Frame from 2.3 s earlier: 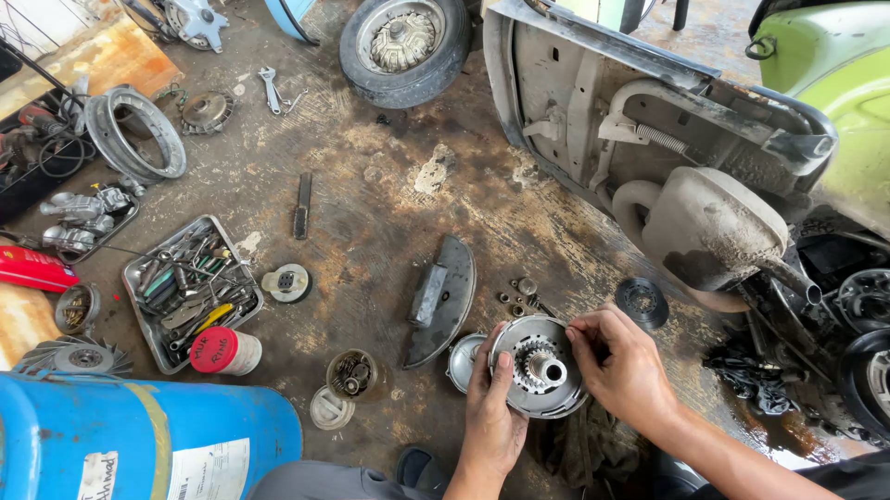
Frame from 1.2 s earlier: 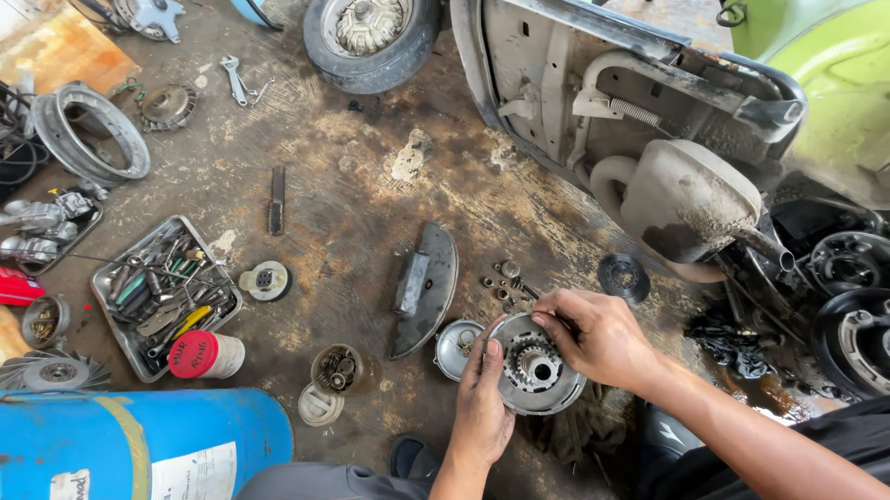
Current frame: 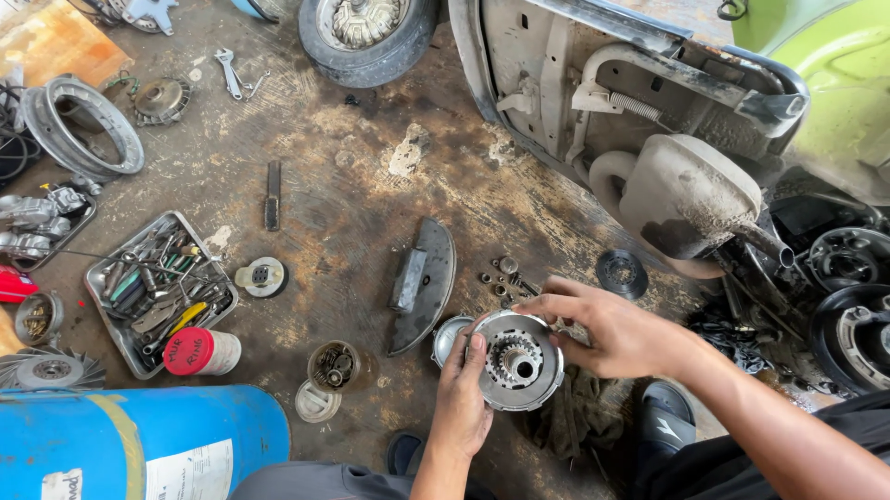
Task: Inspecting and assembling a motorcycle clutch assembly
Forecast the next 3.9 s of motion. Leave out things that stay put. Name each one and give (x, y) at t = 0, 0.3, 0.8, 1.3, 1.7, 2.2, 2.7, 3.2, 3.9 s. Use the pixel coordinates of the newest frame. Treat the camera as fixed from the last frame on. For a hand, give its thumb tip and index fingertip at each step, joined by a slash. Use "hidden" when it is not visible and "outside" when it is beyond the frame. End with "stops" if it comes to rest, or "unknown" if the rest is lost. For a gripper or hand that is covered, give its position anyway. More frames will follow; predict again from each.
round metal clutch assembly with central gear: (515, 361) (518, 361) (515, 361) (514, 360) (512, 359) (514, 357) (514, 340) (520, 344) (524, 346)
left hand: (474, 338)/(493, 317) (474, 338)/(496, 320) (473, 339)/(494, 319) (477, 340)/(494, 320) (476, 339)/(491, 318) (475, 339)/(485, 322) (509, 374)/(475, 308) (515, 374)/(481, 308) (512, 379)/(488, 306)
right hand: (566, 342)/(516, 310) (565, 345)/(515, 307) (566, 341)/(514, 309) (567, 346)/(521, 307) (562, 345)/(521, 310) (557, 336)/(517, 301) (557, 331)/(532, 291) (568, 332)/(547, 306) (581, 321)/(564, 315)

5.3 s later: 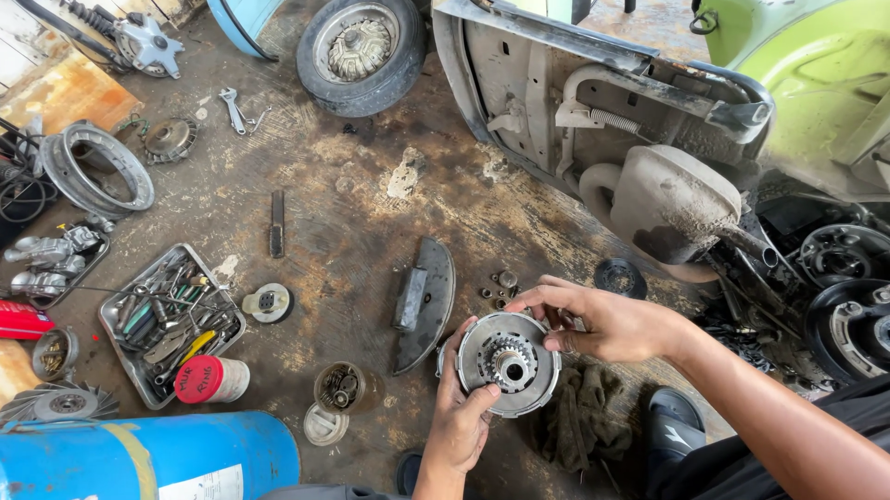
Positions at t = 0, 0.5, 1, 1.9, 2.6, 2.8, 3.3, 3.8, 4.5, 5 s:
left hand: (496, 396)/(474, 322) (495, 397)/(480, 326) (500, 397)/(483, 326) (497, 382)/(478, 326) (497, 388)/(480, 327) (496, 386)/(479, 329) (495, 380)/(477, 322) (497, 384)/(471, 319) (436, 350)/(474, 311) (466, 345)/(495, 326)
right hand: (547, 347)/(510, 312) (558, 344)/(520, 316) (552, 334)/(525, 317) (541, 330)/(518, 318) (546, 334)/(519, 328) (538, 332)/(520, 331) (533, 329)/(514, 301) (512, 386)/(512, 333) (521, 371)/(522, 330) (518, 380)/(517, 336)

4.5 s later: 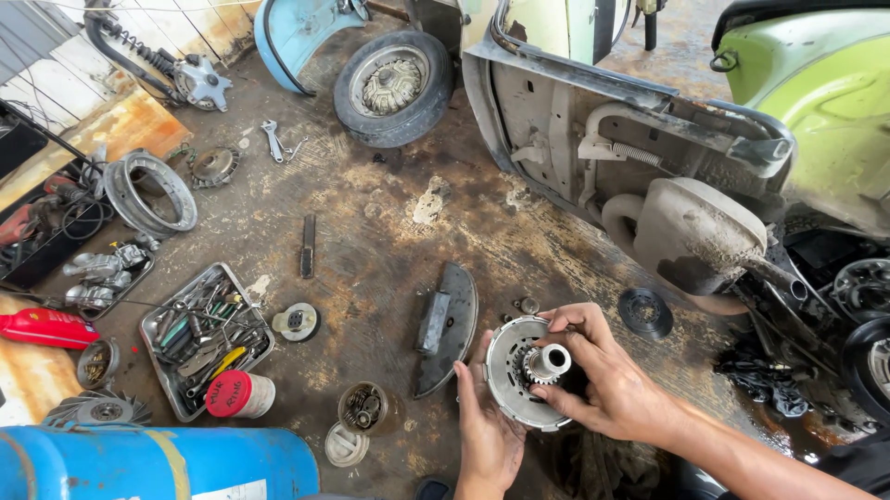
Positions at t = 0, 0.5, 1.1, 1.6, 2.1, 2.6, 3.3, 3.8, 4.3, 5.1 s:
round metal clutch assembly with central gear: (535, 371) (530, 381) (505, 385) (511, 387) (514, 391) (517, 394) (523, 387) (543, 419) (540, 402) (539, 400)
left hand: (456, 369)/(494, 332) (485, 365)/(515, 347) (440, 357)/(472, 369) (441, 359)/(471, 368) (442, 355)/(472, 367) (448, 356)/(476, 369) (454, 360)/(476, 367) (500, 359)/(510, 373) (478, 345)/(499, 359) (462, 355)/(488, 365)
right hand: (539, 393)/(541, 352) (537, 402)/(536, 358) (525, 405)/(515, 361) (529, 407)/(523, 366) (534, 416)/(528, 373) (531, 418)/(516, 390) (534, 406)/(534, 385) (549, 442)/(551, 424) (561, 445)/(564, 393) (561, 431)/(551, 390)

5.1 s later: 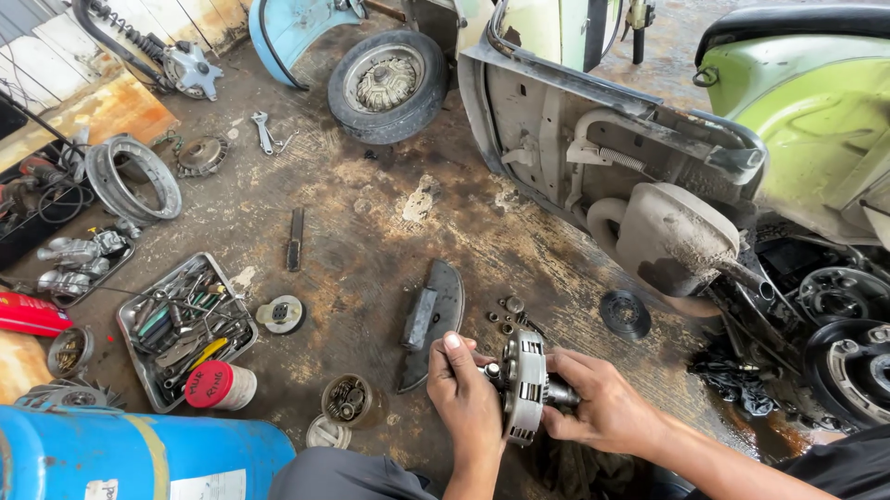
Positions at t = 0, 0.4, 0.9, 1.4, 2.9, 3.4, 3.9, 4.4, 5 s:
round metal clutch assembly with central gear: (524, 386) (526, 387) (525, 387) (523, 387) (524, 389) (526, 389) (526, 390) (556, 356) (645, 391)
left hand: (452, 341)/(477, 351) (451, 342)/(477, 353) (451, 342)/(477, 353) (449, 340)/(476, 354) (447, 341)/(474, 355) (451, 340)/(479, 352) (451, 340)/(478, 354) (493, 353)/(520, 329) (726, 450)/(625, 337)
right hand: (544, 416)/(537, 377) (546, 410)/(541, 394) (543, 397)/(535, 403) (548, 424)/(543, 360) (541, 415)/(540, 374) (541, 404)/(527, 397) (552, 406)/(534, 410) (605, 377)/(571, 327) (729, 405)/(644, 345)

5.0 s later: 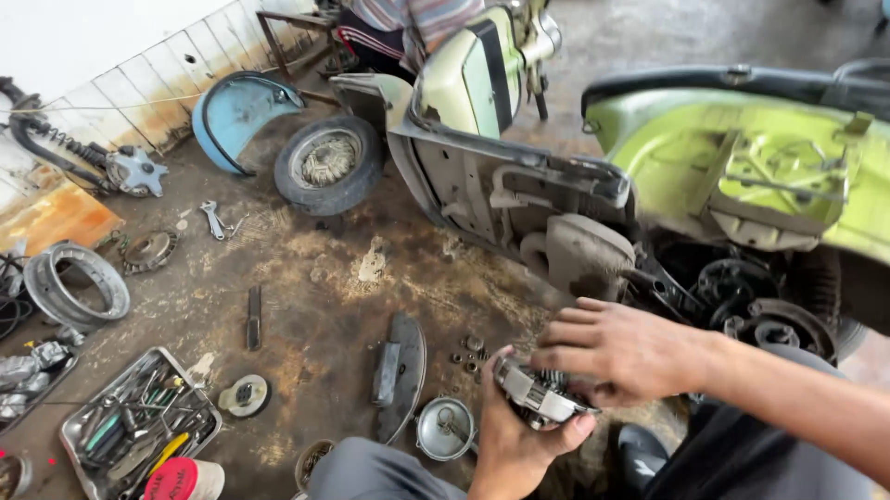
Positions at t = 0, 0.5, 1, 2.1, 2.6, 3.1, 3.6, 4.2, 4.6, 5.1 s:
round metal clutch assembly with central gear: (537, 392) (548, 419) (553, 413) (526, 421) stops
left hand: (584, 421)/(521, 352) (582, 463)/(522, 375) (538, 408)/(529, 365) (494, 398)/(515, 377) (496, 403)/(516, 381) stops
right hand: (601, 390)/(530, 355) (590, 427)/(553, 388) (579, 438)/(563, 394) (535, 441)/(538, 397) (544, 443)/(538, 401) (547, 435)/(539, 393) (549, 443)/(541, 398) (549, 421)/(543, 414) (549, 446)/(540, 402) (543, 433)/(546, 416)

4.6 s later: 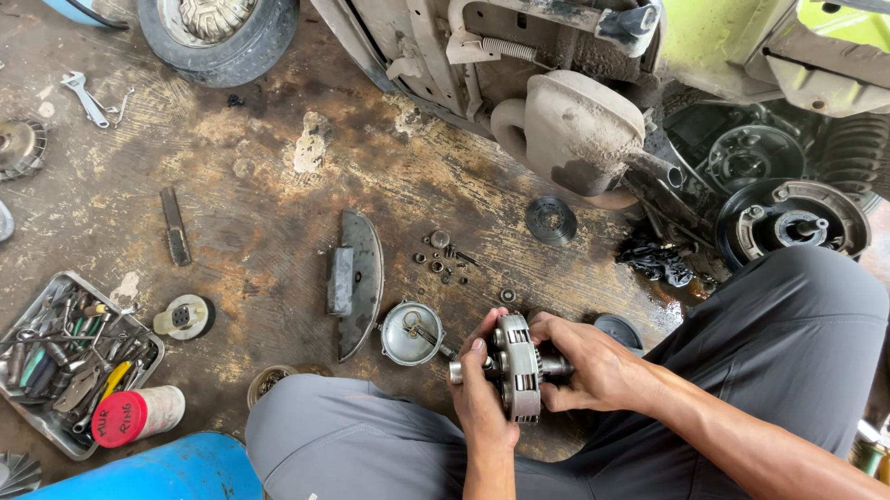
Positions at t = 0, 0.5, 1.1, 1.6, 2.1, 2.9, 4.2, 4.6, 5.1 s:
right hand: (545, 393)/(534, 344) (539, 382)/(540, 358) (543, 392)/(534, 344) (533, 380)/(545, 365) (543, 397)/(535, 346) (541, 397)/(535, 347) (542, 398)/(536, 351) (547, 396)/(537, 356) (539, 395)/(535, 355)

